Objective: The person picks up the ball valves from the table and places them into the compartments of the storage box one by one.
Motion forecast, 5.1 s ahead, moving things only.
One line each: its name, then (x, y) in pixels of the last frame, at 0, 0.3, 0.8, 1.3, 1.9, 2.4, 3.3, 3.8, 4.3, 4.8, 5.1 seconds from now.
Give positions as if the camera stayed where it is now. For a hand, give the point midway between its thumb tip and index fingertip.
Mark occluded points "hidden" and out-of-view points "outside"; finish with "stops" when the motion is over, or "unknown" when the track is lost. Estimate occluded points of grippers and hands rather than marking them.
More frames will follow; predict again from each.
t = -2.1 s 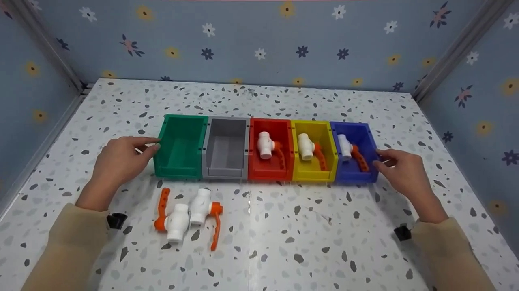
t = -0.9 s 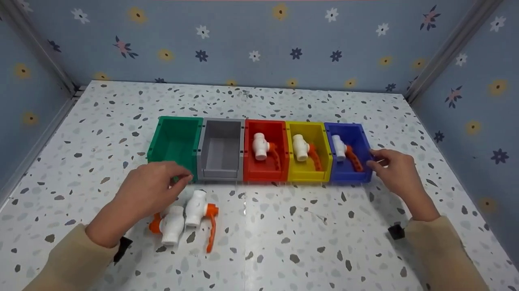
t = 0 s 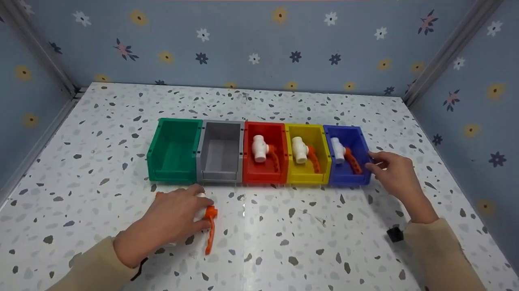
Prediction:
white ball valve with orange handle: (199, 211) (199, 211) (201, 211) (208, 205) (211, 180) (219, 158) (223, 144) (224, 145) (223, 147) (222, 150) (221, 151)
left hand: (205, 213) (205, 213) (206, 213) (214, 205) (217, 179) (224, 157) (220, 137) (222, 131) (222, 136) (221, 143) (221, 145)

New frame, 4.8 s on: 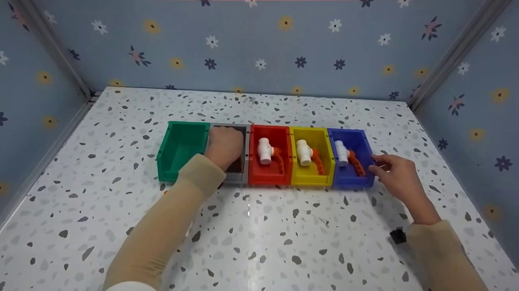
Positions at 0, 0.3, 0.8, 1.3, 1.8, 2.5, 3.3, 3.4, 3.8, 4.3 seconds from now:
white ball valve with orange handle: (180, 222) (180, 222) (180, 222) (180, 222) (180, 222) (181, 222) (180, 222) (180, 222) (179, 222) (179, 211)
left hand: (227, 144) (227, 147) (222, 148) (201, 177) (189, 209) (191, 225) (186, 222) (187, 222) (188, 223) (188, 208)

